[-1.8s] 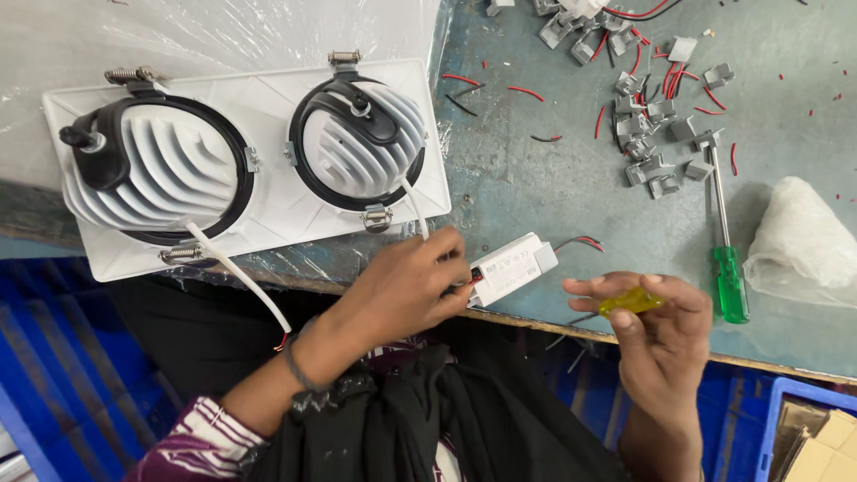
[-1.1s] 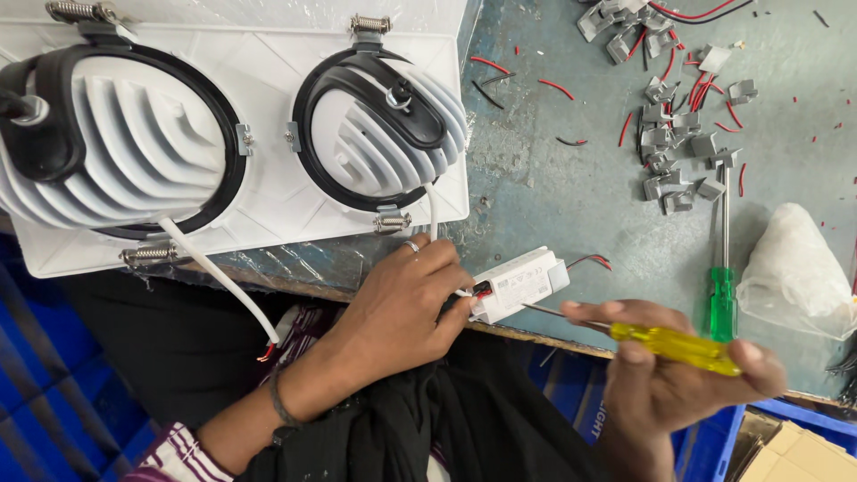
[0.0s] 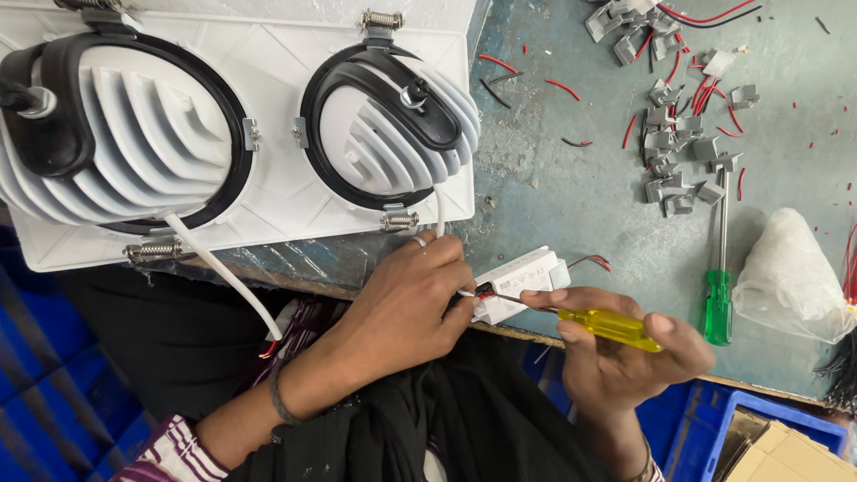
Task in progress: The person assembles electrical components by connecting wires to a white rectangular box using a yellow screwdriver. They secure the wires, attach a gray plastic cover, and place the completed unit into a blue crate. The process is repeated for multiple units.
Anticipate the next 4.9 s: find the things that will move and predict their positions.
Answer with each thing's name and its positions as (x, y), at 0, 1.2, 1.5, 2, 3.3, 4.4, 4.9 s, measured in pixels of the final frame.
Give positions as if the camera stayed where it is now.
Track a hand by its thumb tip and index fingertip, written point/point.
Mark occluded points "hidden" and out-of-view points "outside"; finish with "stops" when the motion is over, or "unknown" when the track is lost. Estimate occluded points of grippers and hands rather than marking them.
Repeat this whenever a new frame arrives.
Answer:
yellow screwdriver: (589, 321) (558, 328) (550, 335) (542, 338) (533, 331) (546, 304) (535, 41)
white rectangular driver box: (518, 284) (518, 284) (518, 284) (518, 284) (518, 284) (503, 282) (500, 38)
left hand: (468, 302)/(457, 298) (444, 305)/(449, 297) (440, 305)/(443, 302) (445, 298)/(432, 294) (438, 291)/(428, 288) (333, 322)/(353, 296) (235, 286)/(277, 247)
right hand: (569, 313)/(633, 318) (533, 320)/(597, 334) (523, 329)/(590, 338) (514, 329)/(580, 346) (509, 324)/(568, 334) (521, 316)/(530, 276) (533, 42)/(516, 6)

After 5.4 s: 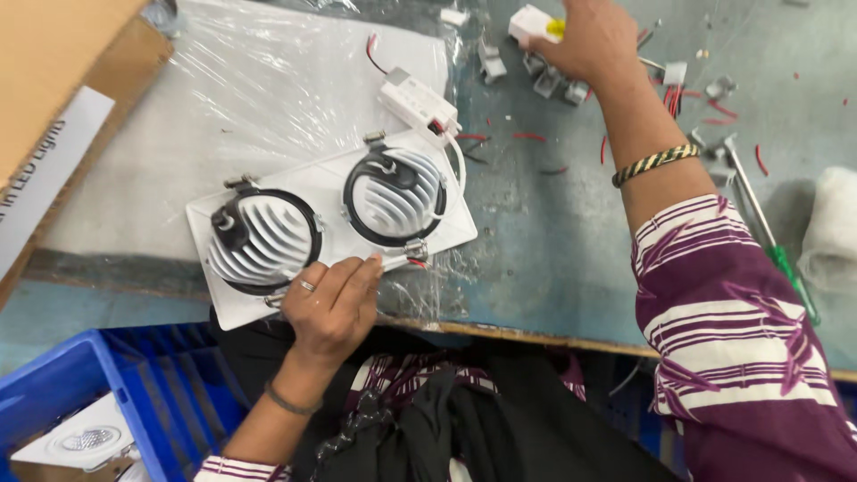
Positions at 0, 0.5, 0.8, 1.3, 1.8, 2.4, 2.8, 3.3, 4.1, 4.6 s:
yellow screwdriver: (558, 27) (667, 40) (601, 284) (569, 286) (540, 313) (591, 311) (533, 351) (542, 342) (587, 301) (556, 229)
white rectangular driver box: (534, 27) (611, 57) (563, 287) (537, 290) (545, 286) (543, 289) (549, 284) (549, 284) (547, 291) (542, 276)
white twin downlight fixture with cables: (332, 225) (361, 229) (369, 226) stops
left hand: (373, 266)/(375, 256) (465, 260)/(462, 246) (472, 267)/(481, 245) (490, 301)/(496, 280) (483, 324)/(494, 307) (486, 321)/(479, 316) (481, 321)/(474, 321) (483, 317)/(477, 317) (487, 329)/(477, 325) (481, 326)/(470, 325)
right hand: (516, 48)/outside (605, 87)/(619, 53) (567, 310)/(554, 260) (529, 303)/(514, 301) (507, 324)/(515, 331) (539, 313)/(537, 302) (495, 332)/(500, 309) (506, 321)/(509, 311) (557, 321)/(555, 272) (535, 247)/(557, 254)

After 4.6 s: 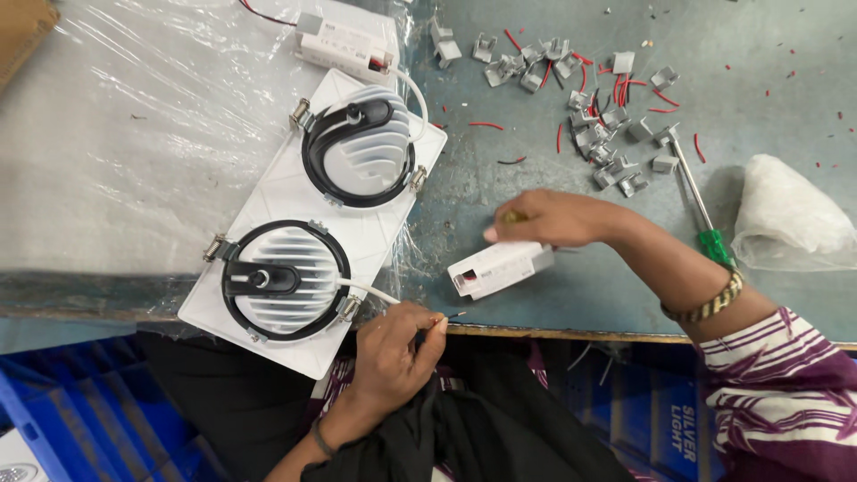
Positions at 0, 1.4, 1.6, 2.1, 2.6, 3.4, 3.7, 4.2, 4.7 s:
yellow screwdriver: (513, 218) (596, 282) (599, 282) (623, 296) (575, 292) (521, 280) (518, 289) (506, 291) (504, 284)
white rectangular driver box: (501, 266) (476, 292) stops
right hand: (493, 237)/(514, 242) (586, 298)/(592, 242) (589, 297)/(589, 249) (611, 302)/(651, 252) (560, 302)/(599, 267) (506, 292)/(545, 249) (504, 294)/(541, 268) (493, 298)/(523, 271) (485, 295)/(518, 264)

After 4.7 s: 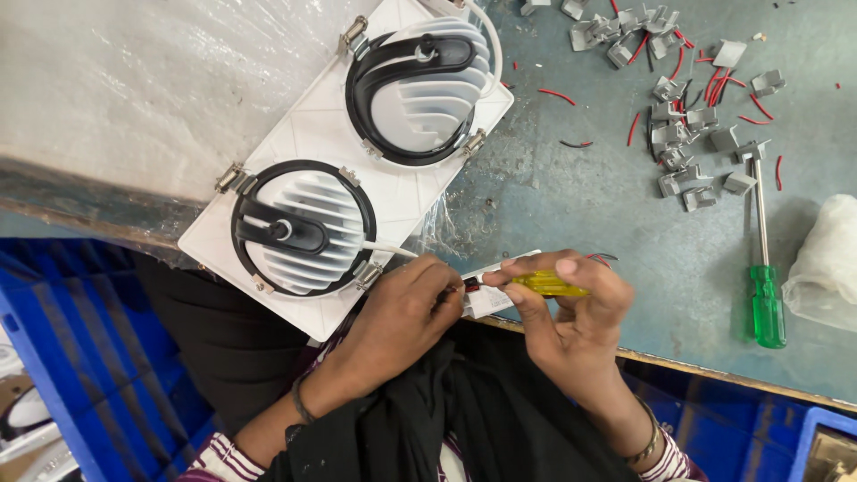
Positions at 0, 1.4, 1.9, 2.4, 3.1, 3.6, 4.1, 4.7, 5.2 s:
yellow screwdriver: (538, 283) (519, 292) (529, 302) (544, 316) (556, 289) (547, 280) (544, 293) (540, 307) (537, 310)
white rectangular driver box: (503, 284) (503, 287) (508, 286) (506, 291) (522, 262) (521, 260) (511, 271) (506, 279) (507, 280)
left hand: (458, 297)/(454, 289) (478, 287)/(470, 279) (474, 288)/(468, 284) (472, 301)/(465, 292) (496, 273)/(487, 268) (497, 265)/(490, 257) (474, 285)/(464, 280) (461, 306)/(453, 299) (458, 304)/(450, 299)
right hand: (512, 288)/(564, 267) (521, 278)/(487, 273) (499, 281)/(498, 273) (503, 315)/(510, 266) (512, 267)/(511, 255) (516, 249)/(516, 247) (499, 297)/(502, 245) (494, 309)/(497, 256) (492, 309)/(497, 258)

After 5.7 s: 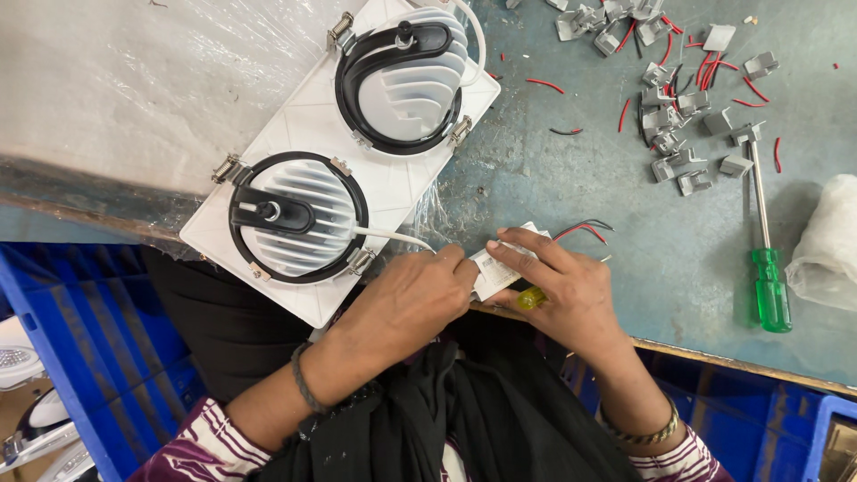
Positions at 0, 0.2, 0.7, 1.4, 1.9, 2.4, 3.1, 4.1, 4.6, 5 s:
yellow screwdriver: (533, 299) (531, 301) (529, 309) (652, 302) (633, 303) (582, 274) (575, 273) (573, 277) (562, 282) (698, 268)
left hand: (451, 287)/(451, 282) (449, 287)/(453, 277) (450, 287)/(454, 276) (444, 292)/(465, 269) (465, 295)/(473, 270) (464, 295)/(479, 276) (466, 288)/(479, 271) (471, 295)/(481, 276) (459, 296)/(462, 292) (471, 286)/(471, 251)
right hand: (491, 298)/(492, 246) (490, 300)/(492, 247) (486, 305)/(494, 253) (632, 306)/(690, 270) (620, 301)/(688, 287) (577, 283)/(632, 261) (554, 283)/(623, 258) (557, 279)/(624, 269) (533, 289)/(601, 273) (670, 255)/(748, 258)

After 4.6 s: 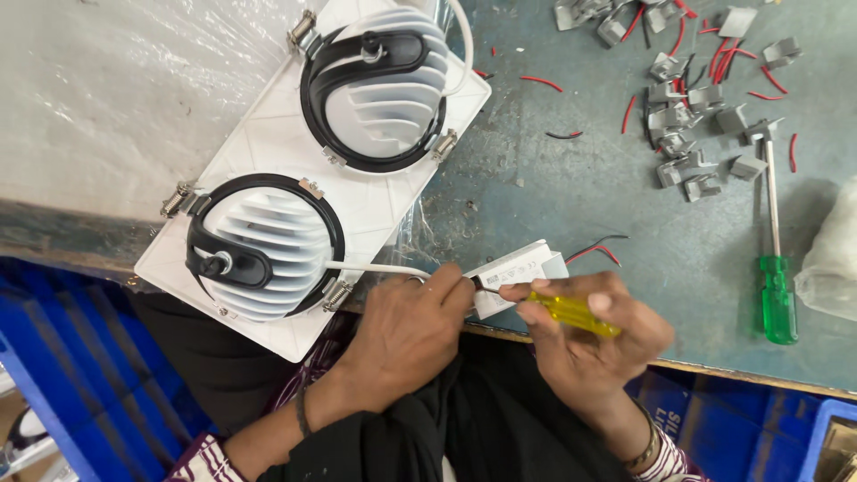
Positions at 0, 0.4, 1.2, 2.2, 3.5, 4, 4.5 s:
yellow screwdriver: (558, 307) (707, 290) (527, 152) stops
small gray plastic cover: hidden hidden (802, 116) (594, 205) (605, 214) (569, 175) (541, 248)
left hand: (451, 308)/(454, 305) (462, 302)/(462, 265) (441, 312)/(433, 273) (449, 297)/(439, 253) (461, 298)/(451, 254) (466, 300)/(452, 254) (475, 300)/(464, 253)
right hand: (528, 305)/(601, 296) (675, 270)/(761, 278) (759, 103)/(762, 86) (608, 188)/(586, 194) (588, 228)/(568, 212) (572, 204)/(578, 151) (546, 265)/(546, 222)

